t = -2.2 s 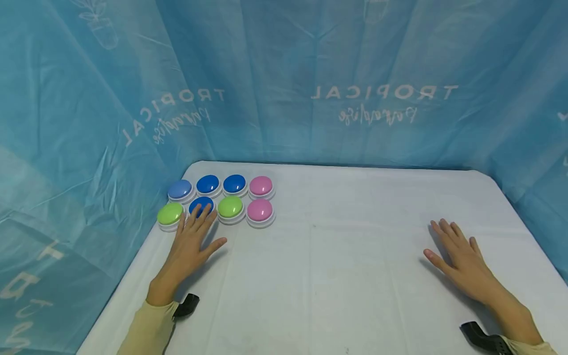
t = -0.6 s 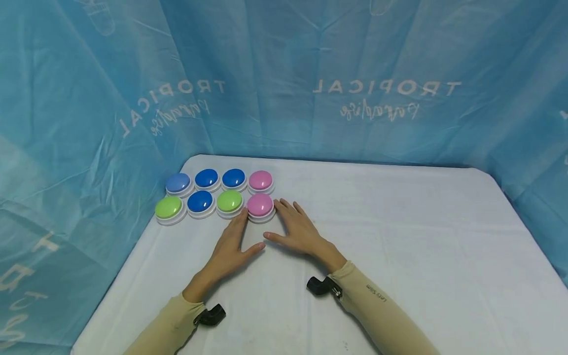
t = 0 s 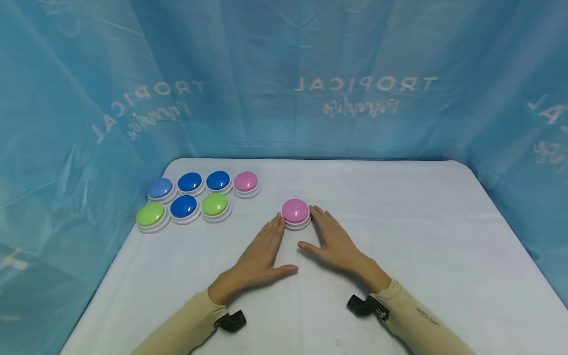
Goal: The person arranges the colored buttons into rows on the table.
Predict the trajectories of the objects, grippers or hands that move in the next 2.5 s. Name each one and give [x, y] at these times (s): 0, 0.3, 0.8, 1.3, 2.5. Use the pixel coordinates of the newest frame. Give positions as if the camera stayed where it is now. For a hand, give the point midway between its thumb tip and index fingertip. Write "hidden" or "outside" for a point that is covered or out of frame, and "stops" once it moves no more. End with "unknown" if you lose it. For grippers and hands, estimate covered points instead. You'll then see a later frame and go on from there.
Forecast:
pink button: [296, 213] [328, 208] [374, 197] [405, 187] [408, 186]
left hand: [291, 243] [324, 238] [372, 224] [405, 211] [377, 224]
right hand: [306, 226] [338, 221] [382, 208] [411, 196] [408, 217]

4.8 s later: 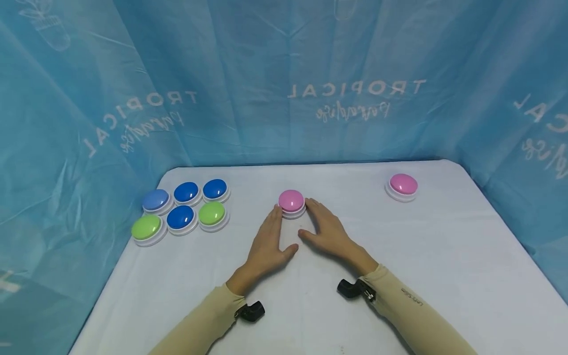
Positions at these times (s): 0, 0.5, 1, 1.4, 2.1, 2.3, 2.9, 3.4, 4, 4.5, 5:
pink button: [291, 203] [332, 198] [346, 189] stops
green button: [212, 215] [212, 215] [212, 215] [212, 215] [212, 215] [212, 215] [212, 215] [213, 216] [230, 221] [266, 216] [286, 195]
left hand: [290, 227] [330, 220] unknown
right hand: [304, 215] [342, 210] [356, 203] [357, 202] [328, 230] [302, 235] [234, 228] [226, 225] [244, 233] [279, 231] [299, 209]

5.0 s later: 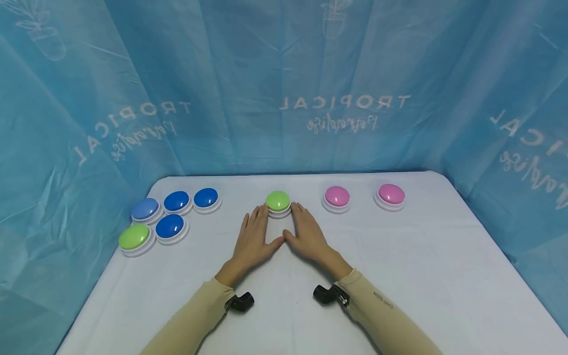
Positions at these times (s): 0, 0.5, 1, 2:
left hand: [276, 222] [277, 218] [276, 217] [223, 240]
right hand: [290, 217] [291, 216] [291, 216] [230, 247]

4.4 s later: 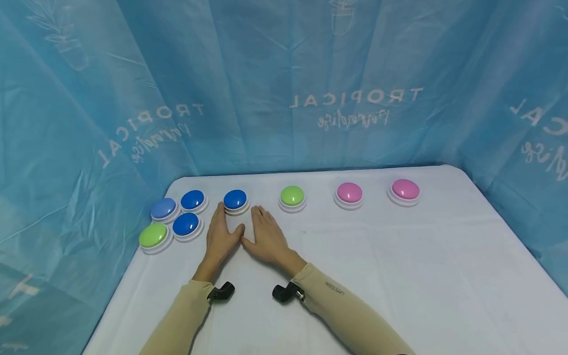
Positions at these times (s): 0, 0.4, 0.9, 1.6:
left hand: [233, 214] [233, 221] [244, 226] [208, 249]
right hand: [250, 222] [273, 229] [274, 229] [230, 248]

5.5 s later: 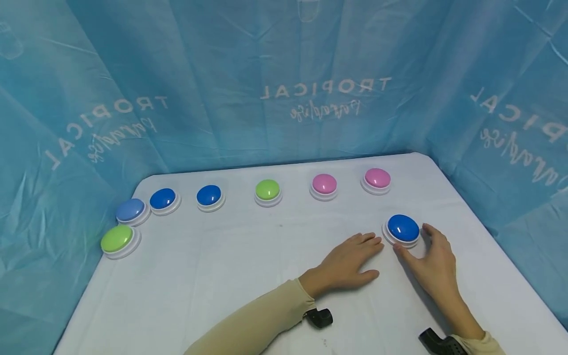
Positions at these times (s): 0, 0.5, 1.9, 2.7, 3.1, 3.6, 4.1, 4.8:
dark blue button: [164, 200] [164, 200] [164, 200] [163, 202] [164, 213] [188, 231] [246, 238] [325, 235]
left hand: [381, 259] [315, 268] [165, 217] [160, 212] [163, 223] [180, 243] [238, 252] [314, 251]
right hand: [413, 235] [327, 257] [182, 215] [175, 214] [176, 228] [193, 252] [261, 255] [340, 238]

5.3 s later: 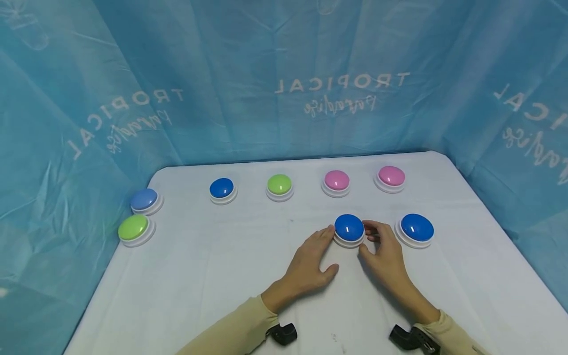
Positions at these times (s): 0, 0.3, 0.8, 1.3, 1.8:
left hand: [337, 247] [338, 248] [338, 251] [306, 262] [230, 264]
right hand: [366, 233] [367, 232] [374, 231] [304, 270] [226, 268]

